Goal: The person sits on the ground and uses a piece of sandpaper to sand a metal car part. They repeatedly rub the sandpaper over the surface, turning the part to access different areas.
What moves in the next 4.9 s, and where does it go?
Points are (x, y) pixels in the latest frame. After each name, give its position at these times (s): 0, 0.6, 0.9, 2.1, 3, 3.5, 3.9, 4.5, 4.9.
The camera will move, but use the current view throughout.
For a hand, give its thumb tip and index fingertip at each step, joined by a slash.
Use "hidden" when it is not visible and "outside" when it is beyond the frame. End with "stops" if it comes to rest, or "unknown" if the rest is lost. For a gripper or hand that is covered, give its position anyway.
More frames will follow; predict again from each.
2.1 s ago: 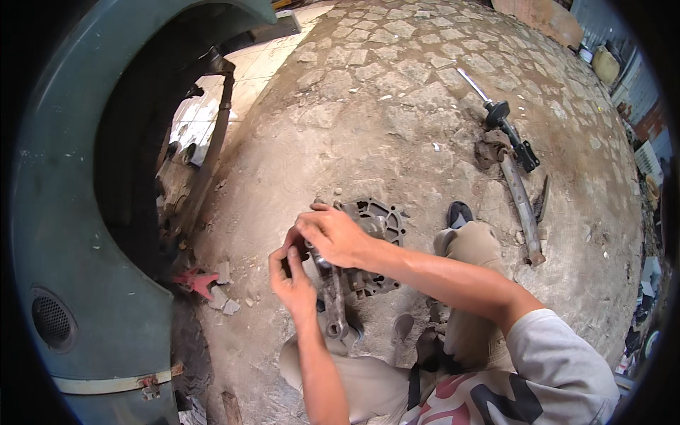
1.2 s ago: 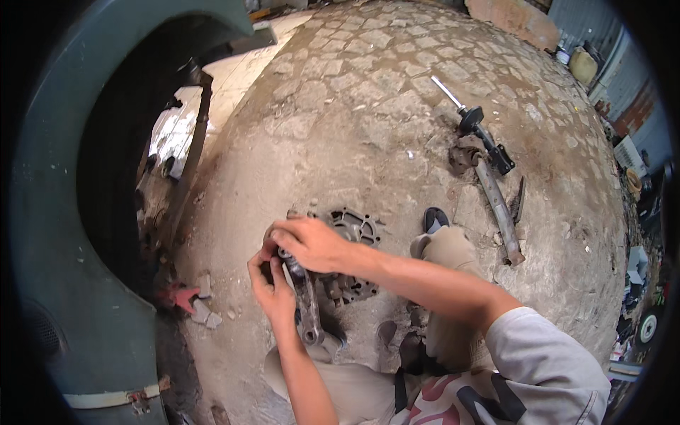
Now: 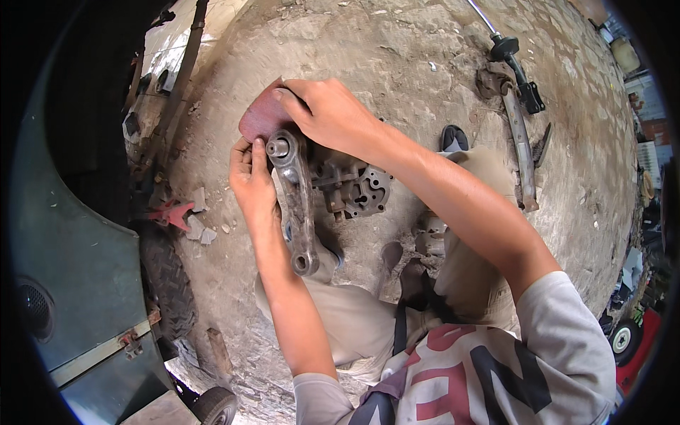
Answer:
red sandpaper sheet: (263, 114) (259, 148) (260, 152) (289, 116) (282, 128) (273, 133) (273, 141) (275, 140) (270, 146)
left hand: (255, 140)/(256, 134) (263, 166)/(257, 149) (232, 174)/(249, 147) (265, 148)/(278, 145) (261, 153)/(263, 143) (238, 155)/(257, 139) (231, 159)/(258, 141) (231, 163)/(263, 144) (232, 163)/(264, 144)
right hand: (277, 98)/(281, 98) (277, 149)/(281, 130) (270, 152)/(271, 133) (299, 72)/(295, 93) (273, 128)/(271, 131) (265, 118)/(275, 137) (267, 126)/(271, 139) (265, 121)/(276, 143) (263, 131)/(271, 148)

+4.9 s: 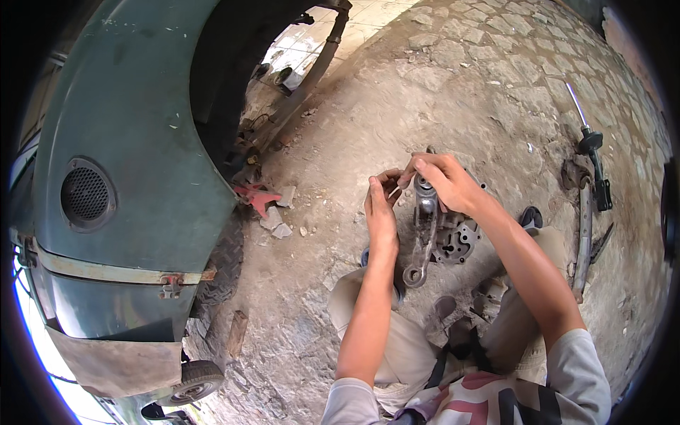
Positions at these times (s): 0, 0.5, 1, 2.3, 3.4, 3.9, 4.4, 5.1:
red sandpaper sheet: (406, 176) (404, 174) (402, 171) (434, 156) (444, 143) hidden hidden (444, 217)
left hand: (369, 177)/(395, 173) (370, 176)/(395, 172) (362, 174)/(393, 169) (424, 185)/(422, 165) (413, 176)/(427, 150) (405, 177)/(427, 150) (397, 179)/(421, 154) (403, 179)/(431, 161)
right hand: (413, 163)/(406, 179) (413, 156)/(405, 176) (409, 146)/(403, 176) (454, 135)/(432, 150) (446, 157)/(449, 132) (415, 189)/(458, 149) (438, 240)/(448, 204) (441, 241)/(440, 213)

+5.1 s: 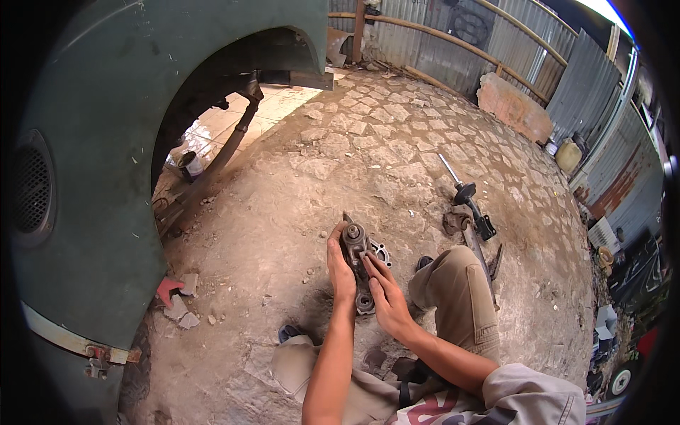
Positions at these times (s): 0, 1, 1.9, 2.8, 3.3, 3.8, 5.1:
red sandpaper sheet: (367, 260) hidden (339, 217) (320, 231) (310, 246) (314, 241) (310, 265)
metal car part with arm and housing: (360, 266) (358, 264) (361, 270) (347, 271) stops
left hand: (327, 238)/(343, 224) (327, 234)/(341, 224) (318, 238)/(305, 224) (322, 248)/(312, 241) (324, 258)/(316, 257) (328, 250)/(311, 238) (319, 261)/(307, 252)
right hand: (369, 279)/(362, 259) (366, 245)/(364, 227) (354, 227)/(340, 218) (350, 229)/(341, 218) (352, 236)/(340, 221) (352, 243)/(338, 226) (352, 253)/(340, 221)

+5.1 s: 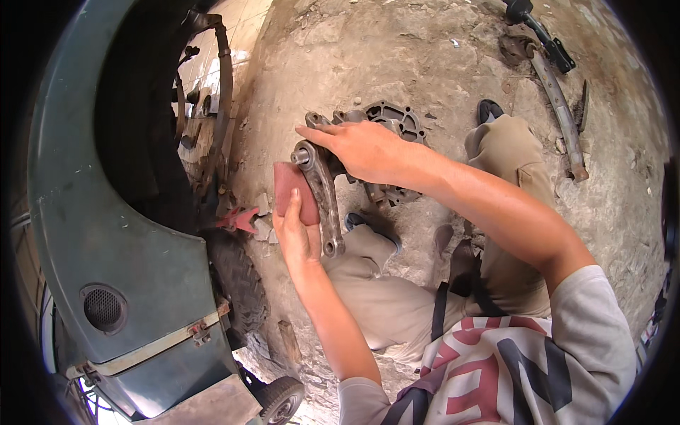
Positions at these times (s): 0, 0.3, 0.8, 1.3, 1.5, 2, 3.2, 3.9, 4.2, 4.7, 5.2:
red sandpaper sheet: (293, 191) (302, 206) (317, 239) (276, 215) (266, 165) (310, 104) (318, 127) (306, 127) (319, 125) (322, 125) (339, 154)
left hand: (296, 187)/(290, 173) (307, 207)/(300, 194) (312, 235)/(308, 221) (276, 220)/(269, 211) (276, 165)/(271, 159) (287, 162)/(273, 143) (309, 172)/(304, 155) (297, 163)/(303, 148) (298, 163)/(305, 149) (304, 164)/(313, 149) (312, 161)/(318, 146)
right hand: (339, 154)/(304, 126) (338, 153)/(299, 121) (347, 146)/(300, 122) (336, 142)/(305, 110) (320, 141)/(284, 99) (334, 115)/(318, 101) (346, 147)/(316, 122) (342, 155)/(310, 125) (352, 154)/(321, 121) (356, 156)/(324, 121) (373, 190)/(333, 158)

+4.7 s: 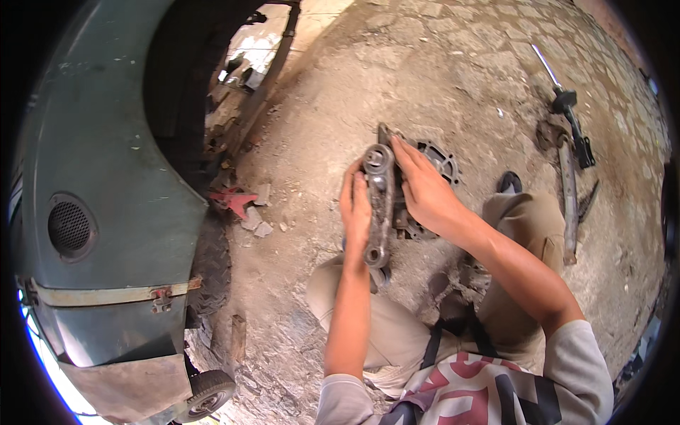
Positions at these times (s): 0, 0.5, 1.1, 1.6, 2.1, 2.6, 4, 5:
red sandpaper sheet: (393, 141) (398, 174) (399, 169) (399, 156) (408, 123) (390, 138) (386, 138) (389, 143)
left hand: (359, 169)/(368, 159) (366, 170)/(374, 159) (360, 168)/(373, 158) (357, 170)/(366, 162) (365, 189)/(361, 171) (363, 217)/(361, 191) (357, 173)/(357, 155) (356, 183)/(358, 151)
right hand: (411, 182)/(397, 138) (413, 219)/(396, 175) (411, 215)/(393, 175) (409, 206)/(394, 161) (427, 165)/(415, 121) (404, 178)/(389, 140) (411, 168)/(393, 138) (399, 170)/(393, 144)

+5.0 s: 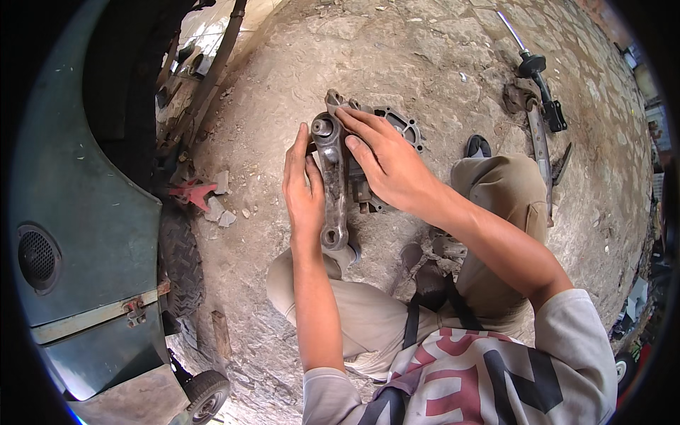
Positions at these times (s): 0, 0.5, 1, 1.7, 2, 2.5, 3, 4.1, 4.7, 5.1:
red sandpaper sheet: (337, 110) (330, 108) (321, 99) (332, 102) (329, 100) (393, 71) (326, 105) (329, 102) (328, 104) (340, 92)
left hand: (306, 159)/(304, 124) (306, 155)/(304, 125) (311, 163)/(316, 126) (318, 167)/(326, 125) (316, 165)/(322, 124) (306, 161)/(305, 127) (304, 154)/(299, 128) (308, 169)/(306, 127) (305, 165)/(304, 128) (298, 159)/(300, 126)
right hand: (350, 139)/(341, 111) (349, 143)/(334, 114) (334, 133)/(325, 106) (340, 135)/(330, 105) (340, 140)/(330, 110) (410, 65)/(400, 66) (335, 147)/(327, 118) (326, 140)/(323, 109) (329, 142)/(322, 110) (364, 103)/(344, 80)

